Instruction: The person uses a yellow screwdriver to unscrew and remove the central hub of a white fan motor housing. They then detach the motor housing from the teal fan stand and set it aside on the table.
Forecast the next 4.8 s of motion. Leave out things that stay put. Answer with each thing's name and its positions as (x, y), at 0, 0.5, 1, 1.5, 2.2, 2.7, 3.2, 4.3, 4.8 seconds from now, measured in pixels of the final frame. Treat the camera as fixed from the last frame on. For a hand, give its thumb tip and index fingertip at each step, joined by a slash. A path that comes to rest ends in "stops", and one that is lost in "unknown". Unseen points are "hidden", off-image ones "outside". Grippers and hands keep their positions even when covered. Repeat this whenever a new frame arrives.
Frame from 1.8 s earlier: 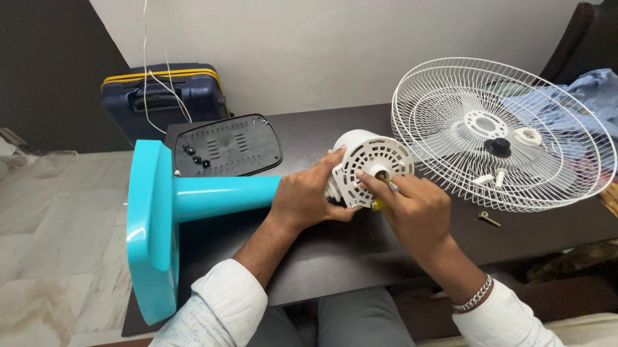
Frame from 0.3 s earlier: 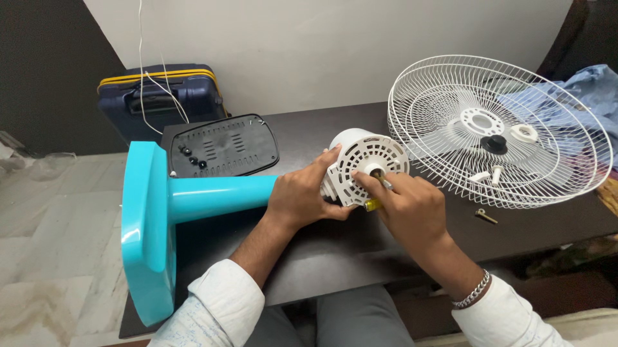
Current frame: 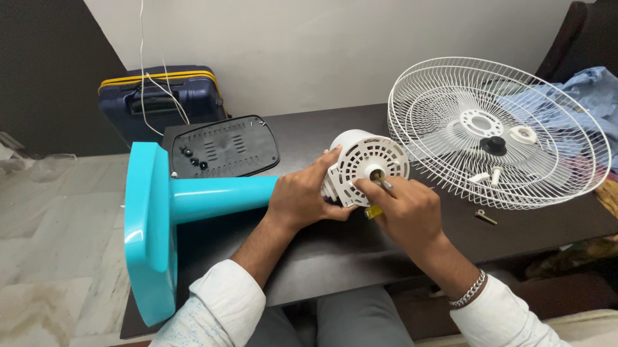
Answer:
yellow screwdriver: (373, 211) (453, 221) (447, 208) (480, 206) (415, 188) (406, 184) (406, 184) (392, 176) (386, 175)
right hand: (362, 195)/(359, 179) (434, 203)/(439, 194) (438, 218)/(443, 202) (462, 199)/(466, 189) (410, 190)/(420, 182) (396, 182)/(407, 178) (394, 182)/(406, 178) (379, 182)/(395, 157) (375, 184)/(381, 157)

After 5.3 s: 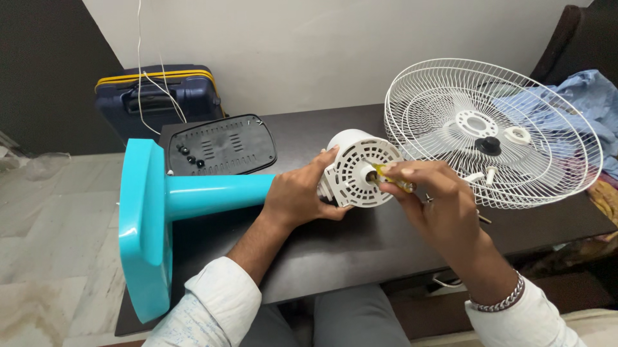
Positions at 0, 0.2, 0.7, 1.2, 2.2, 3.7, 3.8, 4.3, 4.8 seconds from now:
yellow screwdriver: (386, 173) (382, 179) (381, 193) (380, 177) (381, 186) (385, 194) (390, 194) (414, 194) (410, 187)
right hand: (383, 187)/(405, 173) (384, 193)/(390, 178) (367, 211)/(375, 185) (391, 194)/(394, 187) (388, 209)/(389, 200) (385, 216)/(402, 210) (390, 218)/(410, 211) (407, 209)/(442, 191) (403, 206)/(429, 187)

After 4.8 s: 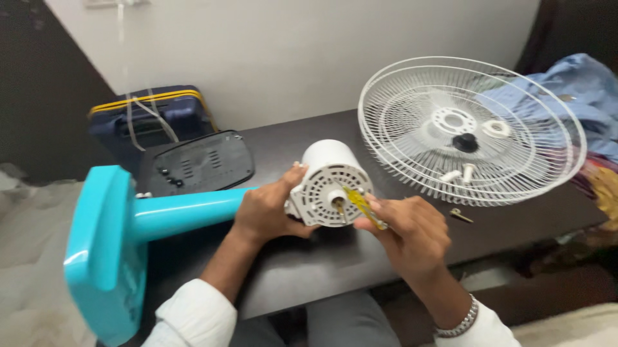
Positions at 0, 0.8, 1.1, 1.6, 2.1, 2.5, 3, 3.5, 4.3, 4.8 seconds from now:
yellow screwdriver: (358, 201) (361, 208) (357, 207) (356, 204) (346, 204) (350, 200) (350, 200) (347, 203) (344, 203) (355, 208)
right hand: (355, 221)/(374, 201) (365, 224)/(385, 201) (360, 224)/(377, 201) (359, 220)/(374, 200) (357, 217)/(356, 199) (349, 214)/(361, 196) (358, 212)/(364, 191) (349, 219)/(357, 210) (342, 225)/(352, 215) (343, 215)/(350, 190)

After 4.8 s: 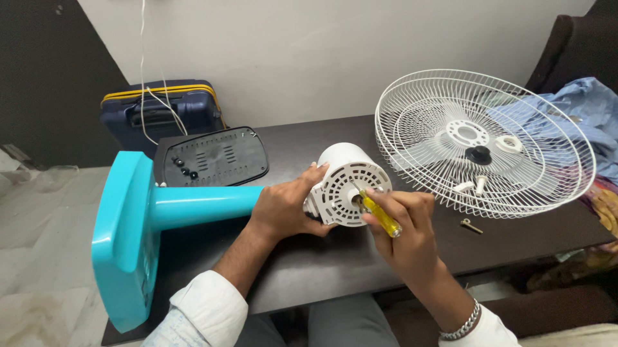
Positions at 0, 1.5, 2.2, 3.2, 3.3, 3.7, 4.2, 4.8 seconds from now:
right hand: (360, 214)/(370, 189) (362, 209)/(378, 189) (367, 214)/(369, 191) (377, 207)/(384, 205) (368, 216)/(390, 204) (369, 212)/(384, 186) (360, 228)/(370, 206) (371, 230)/(372, 228)

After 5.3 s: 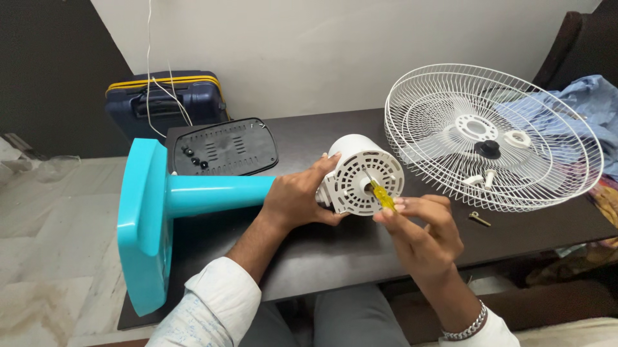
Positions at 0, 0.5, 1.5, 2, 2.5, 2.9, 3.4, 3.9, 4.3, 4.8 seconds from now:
yellow screwdriver: (381, 195) (388, 189) (389, 186) (392, 184) (392, 188) (395, 195) (381, 202) (422, 187) (420, 192) (410, 189)
right hand: (373, 217)/(384, 212) (397, 207)/(404, 192) (399, 200)/(402, 194) (393, 185)/(399, 173) (401, 194)/(405, 196) (392, 205)/(394, 185) (398, 222)/(394, 193) (439, 195)/(432, 200) (421, 200)/(421, 183) (405, 201)/(413, 179)

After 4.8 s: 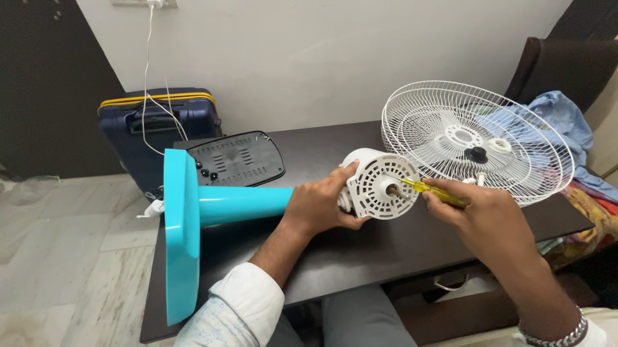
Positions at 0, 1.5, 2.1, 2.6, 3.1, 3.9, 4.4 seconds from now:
yellow screwdriver: (427, 189) (408, 189) (422, 166) (424, 173) (431, 176) (426, 185) (421, 182)
teal fan stand with white motor housing: (271, 201) (274, 201) (253, 198) (264, 200) (273, 201) stops
left hand: (367, 218)/(355, 163) (369, 216)/(359, 158) (346, 209)/(338, 154) (357, 216)/(347, 156) (367, 217)/(356, 159) stops
right hand: (424, 200)/(428, 181) (404, 201)/(399, 181) (417, 173)/(417, 160) (423, 183)/(423, 162) (428, 186)/(426, 167) (424, 198)/(422, 175) (420, 192)/(418, 172)

